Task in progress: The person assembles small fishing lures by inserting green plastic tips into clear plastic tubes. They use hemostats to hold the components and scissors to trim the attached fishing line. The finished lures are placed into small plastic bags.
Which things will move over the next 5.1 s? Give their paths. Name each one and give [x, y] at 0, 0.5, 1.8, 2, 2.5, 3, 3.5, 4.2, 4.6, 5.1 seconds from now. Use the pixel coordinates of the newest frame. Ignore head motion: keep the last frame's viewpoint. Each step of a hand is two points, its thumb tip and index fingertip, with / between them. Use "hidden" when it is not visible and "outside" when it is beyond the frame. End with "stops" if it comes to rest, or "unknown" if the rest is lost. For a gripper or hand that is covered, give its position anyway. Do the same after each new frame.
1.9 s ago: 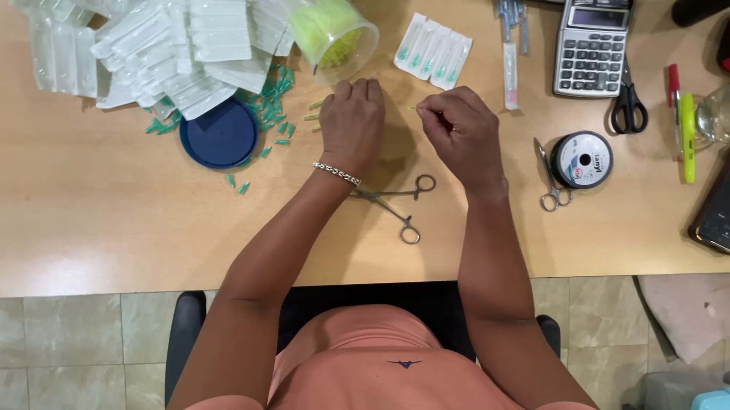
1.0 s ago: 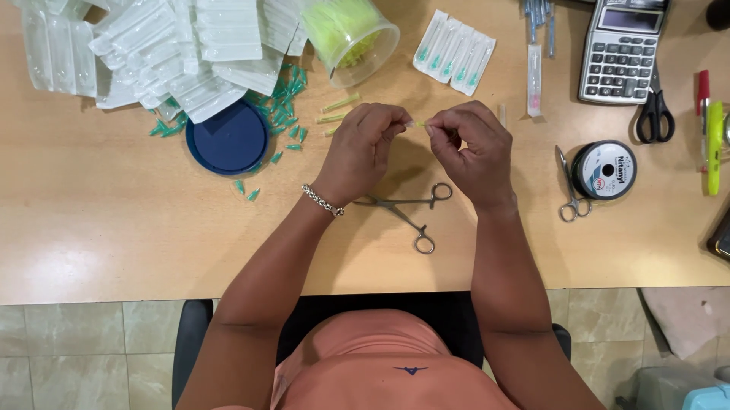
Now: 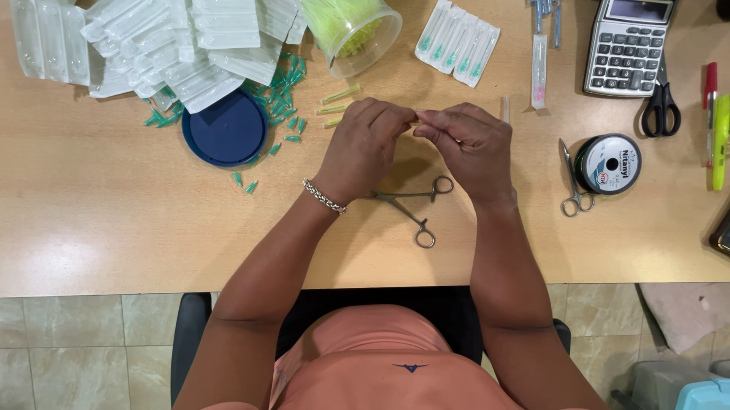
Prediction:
small yellowish plastic tube: [414, 123] [418, 117] [417, 131] [416, 131] [417, 133] [418, 137] [420, 134] [416, 135] [414, 143] [421, 132]
left hand: [409, 121]/[411, 120] [400, 117]/[419, 113] [409, 137]/[412, 136] [408, 139]/[410, 136] [412, 142]/[416, 140] [407, 136]/[419, 114] [414, 136]/[420, 112] [407, 138]/[410, 135] [411, 147]/[412, 144] [415, 133]/[422, 132]
right hand: [418, 123]/[421, 117] [428, 118]/[430, 104] [420, 132]/[427, 126] [420, 132]/[424, 129] [419, 141]/[423, 131] [426, 140]/[431, 134] [422, 140]/[430, 126] [421, 140]/[429, 132] [421, 141]/[423, 139] [426, 134]/[431, 132]

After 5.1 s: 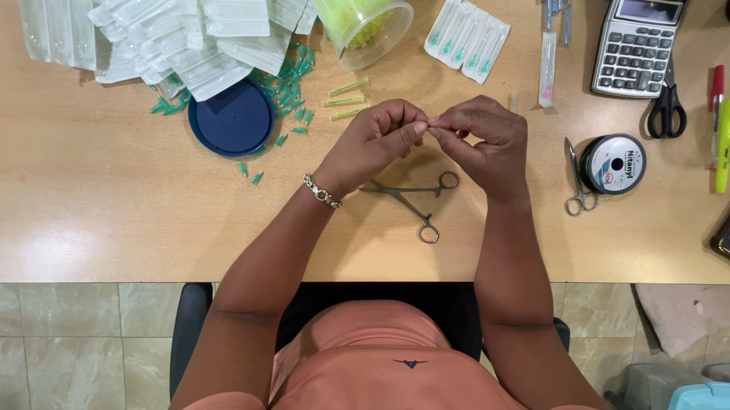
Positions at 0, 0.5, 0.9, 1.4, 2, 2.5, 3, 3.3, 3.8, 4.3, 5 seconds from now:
black fishing line spool: [613, 164] [613, 164] [613, 164] [613, 164] [613, 164] [613, 164] [613, 164] [613, 164] [612, 160] [575, 147] [498, 139]
needle with green hub: hidden hidden hidden [512, 130] hidden hidden [461, 164] [491, 165] [482, 166] stops
clear needle cap: [512, 101] [512, 101] [512, 101] [512, 101] hidden hidden [460, 163] [439, 136] [434, 136] [421, 131] [421, 131]
small yellowish plastic tube: [428, 125] [420, 120] [416, 115] [362, 84] hidden hidden hidden hidden hidden hidden hidden
left hand: [422, 126]/[429, 126] [413, 125]/[420, 98] [409, 121]/[415, 94] [359, 84]/[356, 84] [406, 120]/[401, 92] [433, 137]/[437, 125] [447, 157]/[448, 161] [423, 131]/[431, 127] [426, 146]/[427, 134] [495, 186]/[492, 94] [464, 156]/[472, 119]
right hand: [432, 127]/[438, 125] [429, 122]/[430, 116] [421, 118]/[424, 113] [528, 79]/[526, 65] [477, 118]/[480, 103] [437, 134]/[447, 121] [466, 170]/[471, 163] [505, 171]/[508, 163] [577, 163]/[670, 141] [633, 176]/[632, 95] [495, 154]/[565, 120]

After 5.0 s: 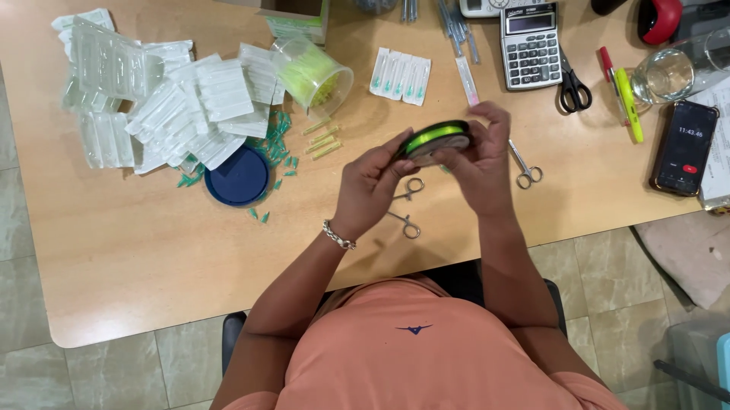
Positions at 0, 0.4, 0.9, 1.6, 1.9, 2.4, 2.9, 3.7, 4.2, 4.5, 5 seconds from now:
black fishing line spool: [435, 142] [494, 126] [551, 137] [498, 178] [507, 185] [526, 181] [561, 149] [551, 135] stops
left hand: [409, 159]/[407, 133] [357, 155]/[361, 149] [207, 115]/[206, 114] [229, 56]/[211, 69] [325, 90]/[305, 79] [469, 172]/[466, 125] [505, 142]/[504, 141] [494, 136]/[494, 137] [493, 133]/[495, 132] [496, 136]/[497, 136] [493, 126]/[490, 124]
right hand: [434, 153]/[474, 118] [522, 117]/[528, 102] [583, 107]/[580, 103] [486, 165]/[483, 152] [496, 173]/[495, 166] [509, 166]/[512, 157] [544, 133]/[548, 126] [526, 182]/[535, 167] [522, 189]/[529, 182] [507, 169]/[507, 174] [512, 180]/[522, 166]

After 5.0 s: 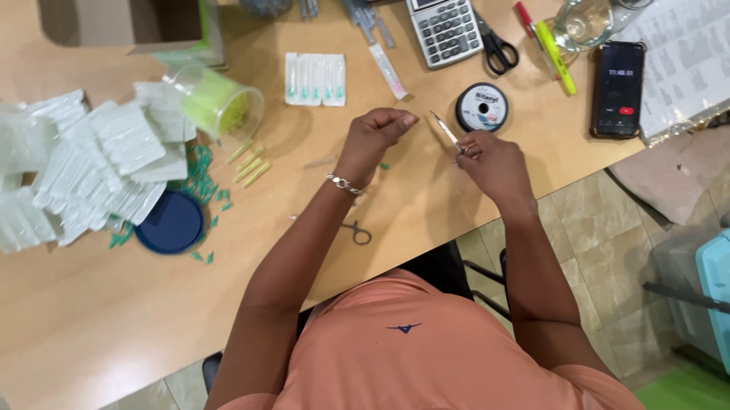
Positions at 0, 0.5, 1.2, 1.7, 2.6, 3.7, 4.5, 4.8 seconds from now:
needle with green hub: [383, 166] hidden hidden [249, 143] [225, 159] stops
length of yellow-green fishing line: [417, 116] [373, 161] [446, 165] [314, 130] [287, 178] [286, 178] [283, 175] [270, 174]
left hand: [414, 120]/[413, 118] [372, 166]/[380, 162] [387, 169]/[386, 168] [248, 153]/[245, 138] [227, 168]/[222, 158] [230, 169]/[224, 159] stops
right hand: [455, 163]/[462, 146] [363, 187]/[380, 157] [445, 169]/[450, 165] [318, 131]/[320, 131] [296, 171]/[298, 179] [293, 170]/[297, 180] [290, 170]/[292, 178] [272, 175]/[276, 176]

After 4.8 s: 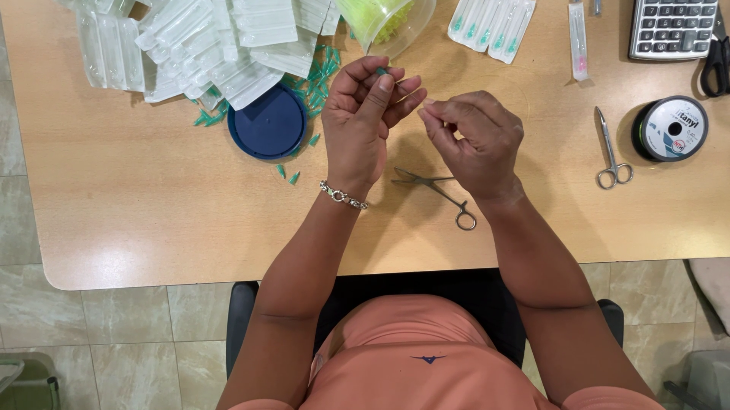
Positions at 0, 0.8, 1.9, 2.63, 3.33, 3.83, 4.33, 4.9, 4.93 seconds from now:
needle with green hub: [380, 71] [367, 63] [367, 63] [371, 64] [411, 86] [438, 101] [438, 99] [444, 106] [443, 105]
length of yellow-green fishing line: [423, 104] [418, 110] [421, 108] [421, 111] hidden hidden [438, 143] [446, 164] [446, 163]
left hand: [388, 79]/[384, 66] [373, 72]/[352, 41] [374, 73]/[353, 43] [379, 75]/[360, 46] [439, 115]/[417, 59] [436, 111]/[439, 98] [439, 113]/[438, 99] [444, 118]/[444, 104] [444, 119]/[444, 104]
right hand: [423, 106]/[430, 109] [422, 109]/[430, 115] [425, 107]/[429, 114] [425, 109]/[430, 117] [439, 104]/[443, 90] [675, 41]/[651, 30] [542, 80]/[545, 51] [512, 60]/[512, 38] [494, 72]/[492, 51]

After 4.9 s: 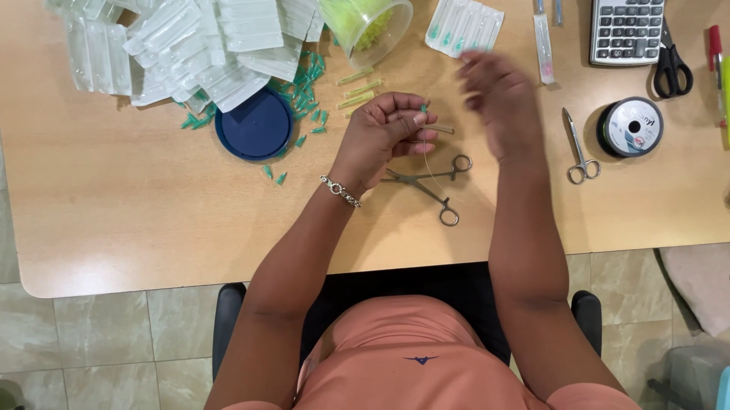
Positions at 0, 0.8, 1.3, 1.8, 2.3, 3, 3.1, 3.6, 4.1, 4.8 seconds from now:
steel hemostat: [425, 186] [425, 186] [425, 186] [425, 186] [425, 186] [441, 192] [452, 189] [451, 189] [448, 174] [446, 171]
needle with green hub: [424, 107] [426, 111] [425, 111] [427, 113] [398, 98] [427, 115] [429, 113] [448, 126] stops
length of yellow-green fishing line: [429, 162] [426, 143] [426, 140] [427, 142] [412, 112] [389, 64] [392, 63] [414, 57] stops
left hand: [425, 119]/[425, 107] [426, 122]/[426, 109] [426, 122]/[426, 110] [428, 124]/[427, 114] [406, 106]/[399, 97] [422, 116]/[413, 110] [423, 115]/[414, 110] [437, 128]/[430, 122] stops
right hand: [470, 77]/[467, 58] [441, 85]/[441, 86] [428, 96]/[427, 100] [428, 95]/[431, 103] [445, 176]/[439, 151] [463, 219]/[470, 198] [461, 217]/[473, 196] [420, 235]/[431, 213] [416, 218]/[430, 204] [418, 214]/[431, 208]

